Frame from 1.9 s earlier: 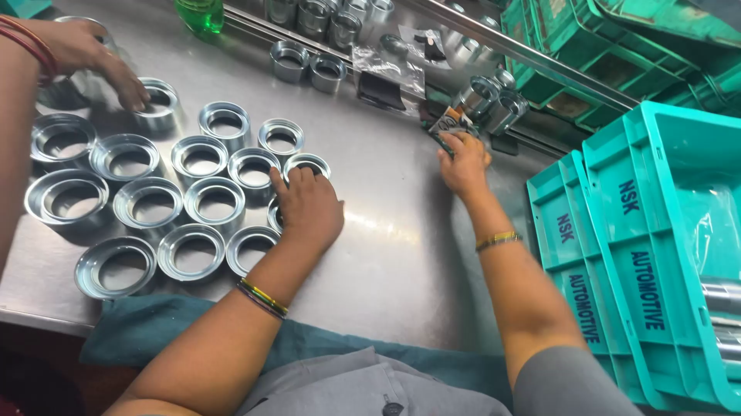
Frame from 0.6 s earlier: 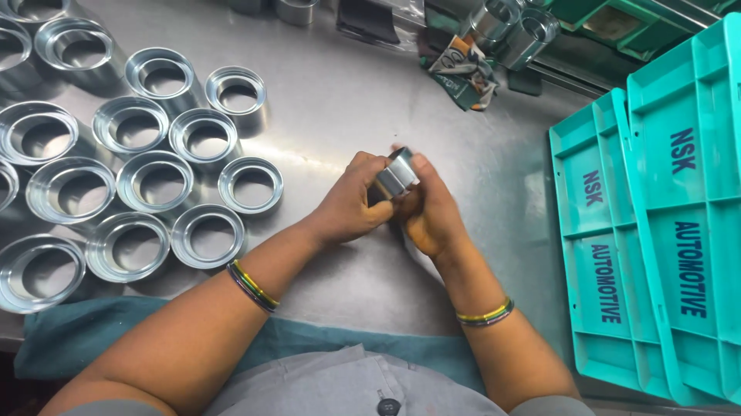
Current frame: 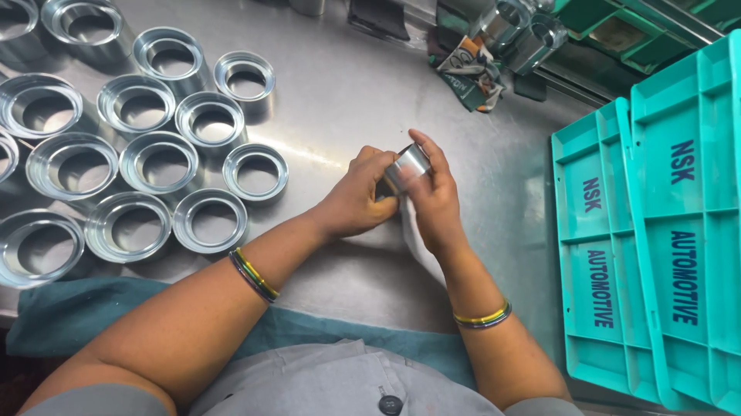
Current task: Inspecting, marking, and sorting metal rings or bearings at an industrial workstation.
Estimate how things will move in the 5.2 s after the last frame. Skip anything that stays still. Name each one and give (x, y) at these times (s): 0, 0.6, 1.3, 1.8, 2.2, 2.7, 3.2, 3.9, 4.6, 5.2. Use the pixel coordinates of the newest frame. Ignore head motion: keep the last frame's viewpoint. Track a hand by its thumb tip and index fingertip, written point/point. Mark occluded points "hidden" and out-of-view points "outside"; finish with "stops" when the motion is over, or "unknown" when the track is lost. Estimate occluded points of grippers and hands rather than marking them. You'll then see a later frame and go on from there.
shiny steel ring: (406, 169) (403, 169) (364, 170) (427, 164) (504, 179) stops
shiny steel ring: (245, 82) (245, 82) (245, 82) (245, 82) (329, 146) (404, 171) (395, 169) (348, 141) (364, 137) (378, 153)
white and orange patterned rag: (470, 70) (470, 70) (470, 70) (470, 70) (470, 70) (470, 70) (470, 70) (460, 72) (531, 101) (475, 118)
left hand: (394, 203)/(402, 161) (396, 203)/(401, 171) (343, 133)/(386, 140) (356, 132)/(313, 86) (363, 162)/(346, 152) (396, 202)/(404, 167) (397, 196)/(402, 163) (368, 155)/(359, 147) (367, 159)/(369, 121) (406, 182)/(405, 159)
right hand: (423, 158)/(405, 139) (399, 168)/(399, 141) (380, 215)/(385, 174) (422, 178)/(432, 156) (429, 160)/(433, 148) (433, 142)/(398, 152) (383, 178)/(405, 136) (477, 84)/(505, 79) (600, 68)/(581, 70) (376, 135)/(372, 130)

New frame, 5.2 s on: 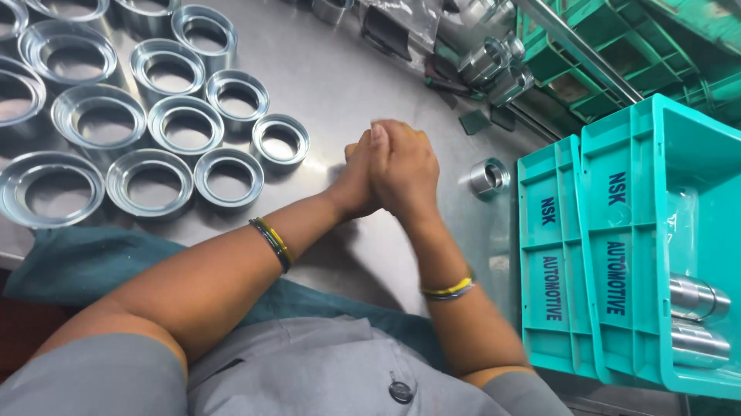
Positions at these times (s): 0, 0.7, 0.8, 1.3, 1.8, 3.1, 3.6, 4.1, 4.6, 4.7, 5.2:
shiny steel ring: (391, 141) (409, 160) (408, 166) (406, 164) (403, 172) hidden (402, 159) (401, 169) (402, 171) (401, 170) (393, 180)
white and orange patterned rag: (478, 120) (420, 129) (420, 129) (420, 129) (420, 129) (359, 135) (441, 113) (441, 120) stops
left hand: (405, 176)/(406, 155) (413, 190)/(414, 154) (405, 198)/(415, 165) (396, 198)/(405, 165) (389, 203)/(404, 159) (390, 179)/(391, 157) (390, 191)/(408, 157) (390, 204)/(402, 158) (384, 199)/(400, 157) (391, 201)/(400, 164) (377, 139)/(384, 167)
right hand: (385, 130)/(378, 126) (431, 154)/(410, 135) (436, 153)/(392, 152) (388, 171)/(406, 143) (427, 150)/(397, 150) (372, 138)/(370, 124) (457, 116)/(436, 117) (413, 161)/(388, 155) (423, 159)/(393, 161) (417, 161)/(398, 148) (414, 156)/(393, 168)

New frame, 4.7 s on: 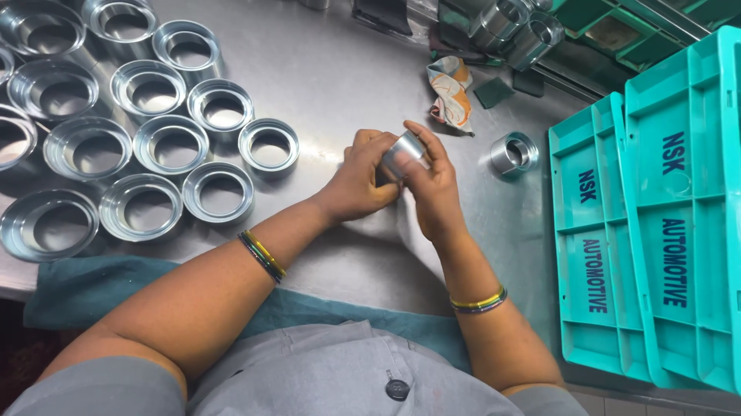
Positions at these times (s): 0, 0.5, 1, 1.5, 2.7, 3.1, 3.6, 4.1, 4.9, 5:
shiny steel ring: (403, 155) (395, 166) (483, 153) (484, 146) stops
shiny steel ring: (269, 147) (269, 147) (321, 142) (366, 137) (400, 153) (382, 175) (496, 192) (524, 193) stops
shiny steel ring: hidden hidden hidden hidden (276, 63) (276, 63) (304, 112) (409, 143) (409, 151) (414, 152)
left hand: (399, 187)/(405, 147) (378, 123)/(389, 152) (357, 143)/(317, 121) (375, 160)/(358, 146) (398, 181)/(396, 143) (362, 118)/(379, 151) (329, 133)/(326, 120) (395, 177)/(400, 135) (395, 183)/(405, 141) (401, 185)/(405, 143)
right hand: (422, 143)/(403, 130) (419, 137)/(398, 152) (467, 169)/(486, 162) (403, 156)/(397, 153) (393, 165)/(403, 125) (413, 142)/(389, 162) (488, 207)/(500, 197) (382, 155)/(423, 110) (423, 143)/(408, 125) (406, 152)/(415, 121)

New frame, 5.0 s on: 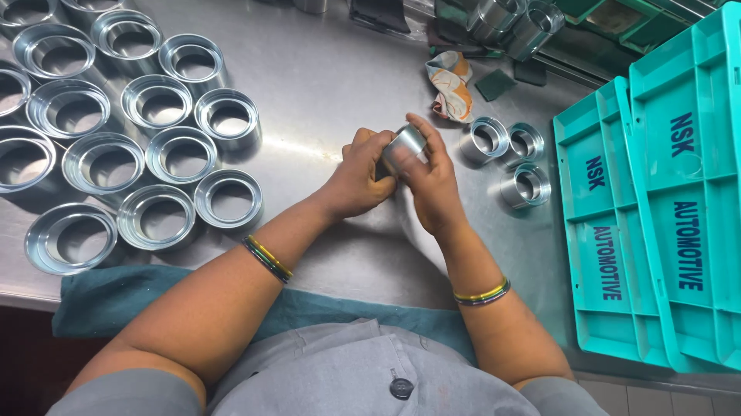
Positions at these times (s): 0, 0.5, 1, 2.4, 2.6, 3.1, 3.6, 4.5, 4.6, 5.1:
shiny steel ring: (404, 150) (397, 151) (396, 143) outside outside outside outside hidden hidden hidden
shiny steel ring: (228, 119) (228, 119) (228, 119) (228, 119) (228, 119) (355, 115) (388, 151) (393, 150) (396, 154) (376, 157)
left hand: (399, 183)/(401, 140) (399, 180)/(406, 142) (411, 171)/(408, 147) outside (280, 39)/(258, 22) (367, 118)/(363, 111) (387, 182)/(390, 139) (389, 180)/(394, 134) (389, 184)/(400, 136) (352, 113)/(372, 144)
right hand: (400, 150)/(409, 118) (424, 134)/(396, 142) (422, 134)/(381, 170) (396, 148)/(403, 149) (396, 151)/(401, 151) (394, 144)/(399, 143) (385, 158)/(395, 123) (385, 153)/(399, 110) (418, 135)/(383, 139) (403, 133)/(374, 147)

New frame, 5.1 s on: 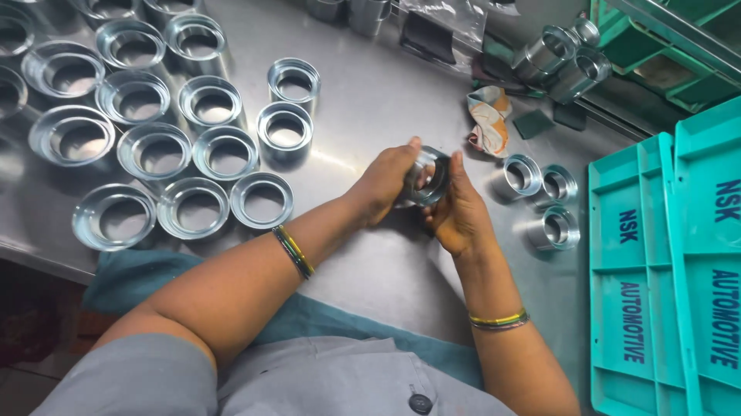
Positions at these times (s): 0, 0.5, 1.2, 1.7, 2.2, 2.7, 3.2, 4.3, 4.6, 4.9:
shiny steel ring: (424, 177) (414, 167) (526, 203) stops
shiny steel ring: (293, 86) (293, 86) (412, 120) (448, 180) (443, 179) (442, 171) (450, 171) (417, 140) (418, 153) (424, 144)
white and orange patterned rag: (487, 121) (487, 121) (487, 121) (487, 121) (487, 121) (487, 121) (487, 121) (484, 103) (424, 134) (454, 150)
left hand: (406, 135)/(420, 165) (383, 117)/(424, 153) (419, 144)/(410, 127) (430, 211)/(448, 176) (430, 207)/(450, 173) (436, 195)/(451, 170) (450, 209)/(456, 174) (433, 164)/(426, 152) (431, 172)/(427, 156) (421, 176)/(433, 147)
right hand: (451, 159)/(421, 168) (398, 199)/(416, 158) (515, 189)/(533, 167) (475, 160)/(448, 151) (472, 160)/(439, 155) (473, 163)/(442, 170) (479, 155)/(420, 179) (478, 109)/(484, 109) (431, 125)/(423, 120) (456, 135)/(462, 134)

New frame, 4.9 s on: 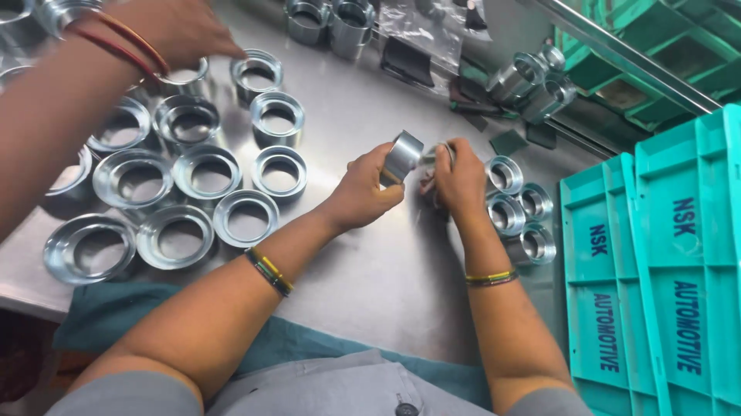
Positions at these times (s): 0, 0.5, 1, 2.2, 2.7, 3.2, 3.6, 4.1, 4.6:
shiny steel ring: (402, 157) (336, 7) outside hidden hidden hidden hidden hidden hidden
shiny steel ring: (257, 76) (257, 76) (257, 76) (437, 215) (423, 215) (420, 213) (410, 212) (421, 205) (557, 210)
shiny steel ring: (277, 119) (277, 119) (277, 119) (277, 119) (277, 119) (277, 119) (277, 119) (277, 119) (356, 144)
white and orange patterned rag: (438, 162) (449, 164) (457, 154) (445, 147) stops
left hand: (403, 188)/(414, 160) (351, 41)/(335, 12) (336, 15)/outside (406, 228)/(422, 191) (398, 237)/(421, 195) (399, 235)/(421, 196) (408, 230)/(415, 203) (370, 151)/(357, 133) (361, 165)/(353, 158)
right hand: (440, 147)/(446, 146) (441, 156)/(453, 148) (442, 152)/(460, 140) (418, 200)/(425, 170) (438, 185)/(408, 181) (439, 186)/(406, 184) (401, 202)/(418, 173) (422, 220)/(421, 227) (533, 208)/(545, 194)

